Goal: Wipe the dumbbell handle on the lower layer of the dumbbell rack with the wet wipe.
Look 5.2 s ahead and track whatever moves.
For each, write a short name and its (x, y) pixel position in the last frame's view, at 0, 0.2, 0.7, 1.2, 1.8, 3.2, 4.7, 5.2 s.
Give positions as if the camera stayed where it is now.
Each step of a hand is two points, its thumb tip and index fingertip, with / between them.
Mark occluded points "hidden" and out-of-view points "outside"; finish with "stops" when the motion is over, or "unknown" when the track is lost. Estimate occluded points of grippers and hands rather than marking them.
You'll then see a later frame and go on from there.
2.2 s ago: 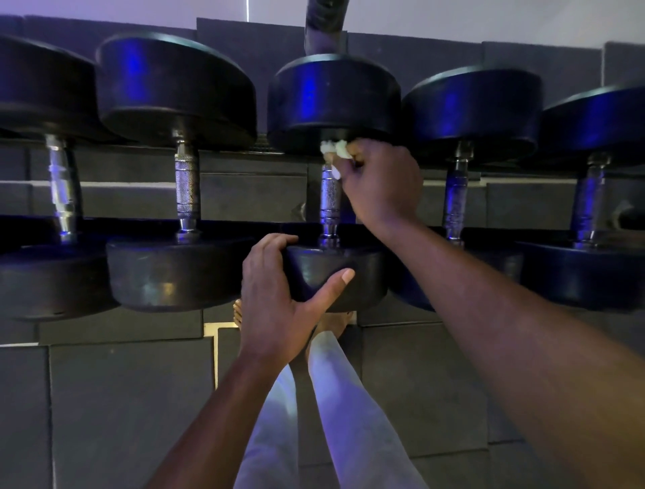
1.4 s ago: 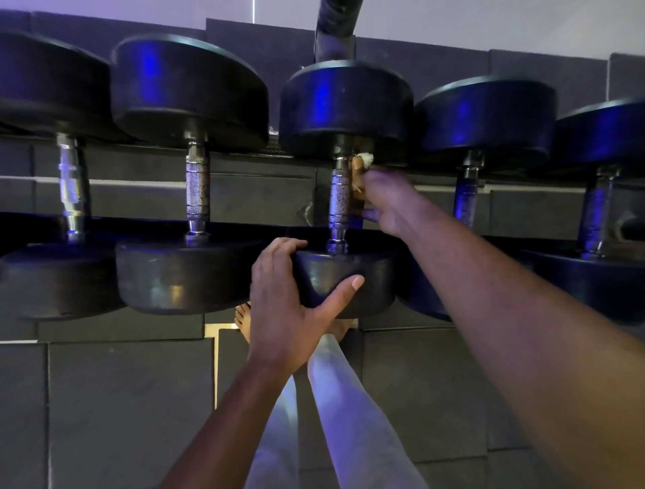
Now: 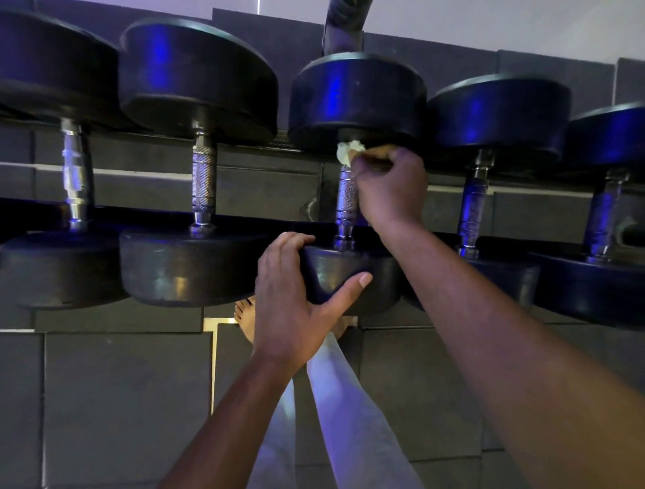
crumpled white wet wipe: (349, 152) (355, 155) (370, 159) (360, 201) (331, 170) (323, 233) hidden (470, 242)
left hand: (362, 276)/(312, 239) (363, 277)/(312, 241) (362, 277)/(311, 242) (362, 278)/(312, 240) (363, 277)/(310, 241) (349, 291)/(291, 236) (537, 297)/(464, 250) (531, 302)/(441, 247)
right hand: (354, 157)/(358, 162) (359, 163)/(366, 161) (361, 180)/(365, 166) (360, 207)/(359, 207) (333, 170)/(331, 173) (327, 237)/(334, 231) unknown

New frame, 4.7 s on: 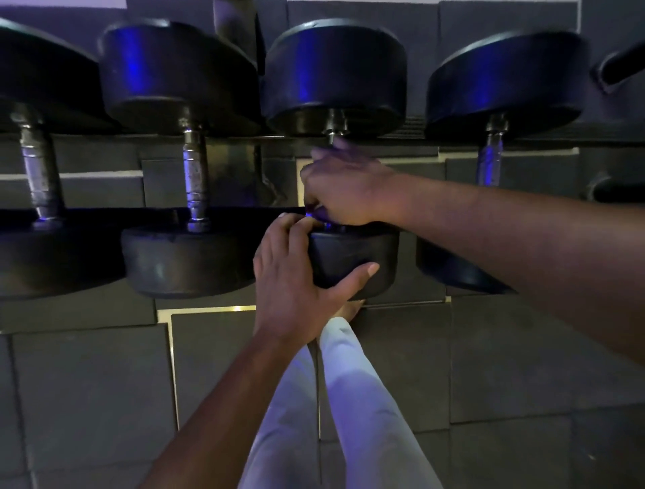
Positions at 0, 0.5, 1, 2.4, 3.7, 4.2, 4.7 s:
crumpled white wet wipe: hidden (325, 214) hidden (337, 149) (354, 134) (350, 205) (308, 167)
left hand: (371, 266)/(310, 223) (363, 272)/(282, 222) stops

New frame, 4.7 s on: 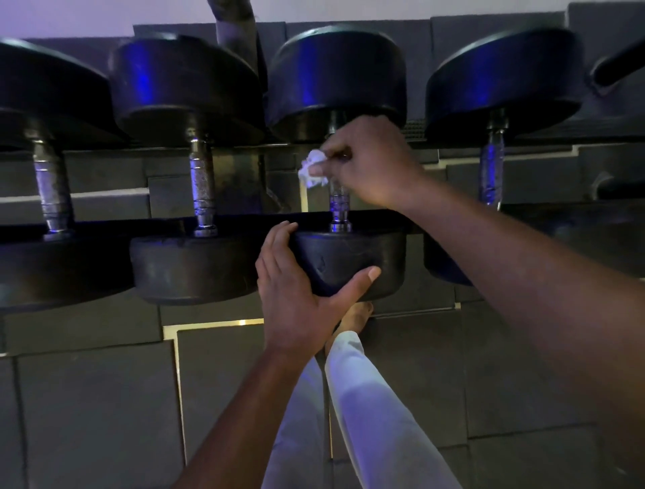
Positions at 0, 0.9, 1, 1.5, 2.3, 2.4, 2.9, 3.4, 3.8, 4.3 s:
crumpled white wet wipe: (313, 169) (320, 183) (321, 184) (322, 214) (514, 191) (511, 198) (473, 210) (492, 207) (497, 205) (499, 205)
left hand: (373, 270)/(294, 225) (361, 283)/(290, 225) (360, 282)/(289, 224) (360, 282)/(290, 225) (536, 252)/(474, 214) (543, 250)/(468, 215) stops

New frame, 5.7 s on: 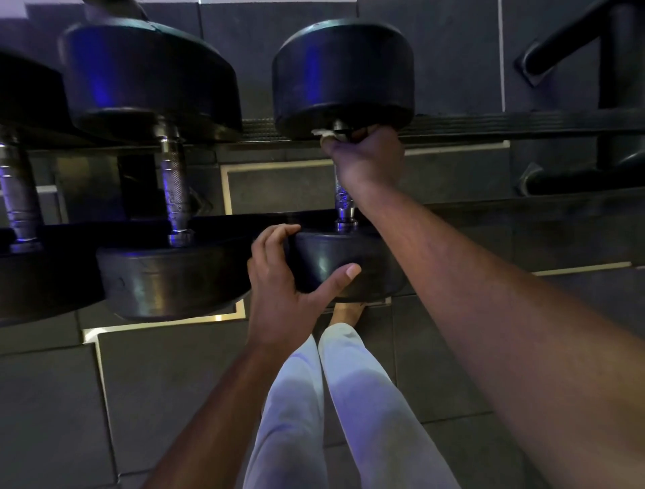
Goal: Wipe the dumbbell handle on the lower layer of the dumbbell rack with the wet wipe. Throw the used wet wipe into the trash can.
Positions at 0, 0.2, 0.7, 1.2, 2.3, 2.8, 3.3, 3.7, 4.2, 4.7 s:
crumpled white wet wipe: (326, 134) (337, 135) (360, 150) (357, 137) (323, 152) (326, 180) (329, 205) (330, 220) (355, 218) hidden
left hand: (353, 268)/(299, 228) (352, 268)/(299, 227) (351, 268)/(299, 228) (352, 269)/(299, 228) (351, 270)/(296, 227) (352, 270)/(297, 227) (349, 270)/(295, 227) (352, 270)/(295, 226) (327, 266)/(269, 222) unknown
right hand: (323, 138)/(343, 144) (324, 138)/(342, 143) (360, 147)/(352, 137) (350, 144)/(352, 137) (326, 145)/(322, 149) unknown

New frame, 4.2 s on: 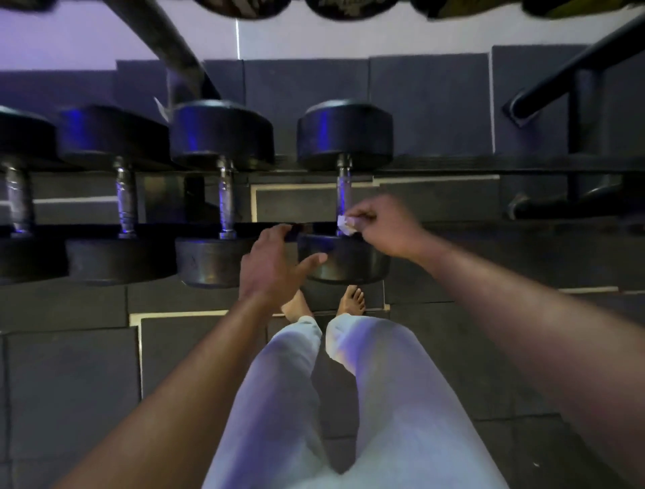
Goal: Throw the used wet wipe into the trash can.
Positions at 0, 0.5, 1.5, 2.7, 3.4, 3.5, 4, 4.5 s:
crumpled white wet wipe: (347, 224) (410, 225) outside outside outside outside outside outside
left hand: (325, 254)/(290, 224) (315, 311)/(253, 259) outside outside outside outside outside outside
right hand: (348, 223)/(343, 225) (415, 220)/(406, 227) outside outside outside outside outside outside

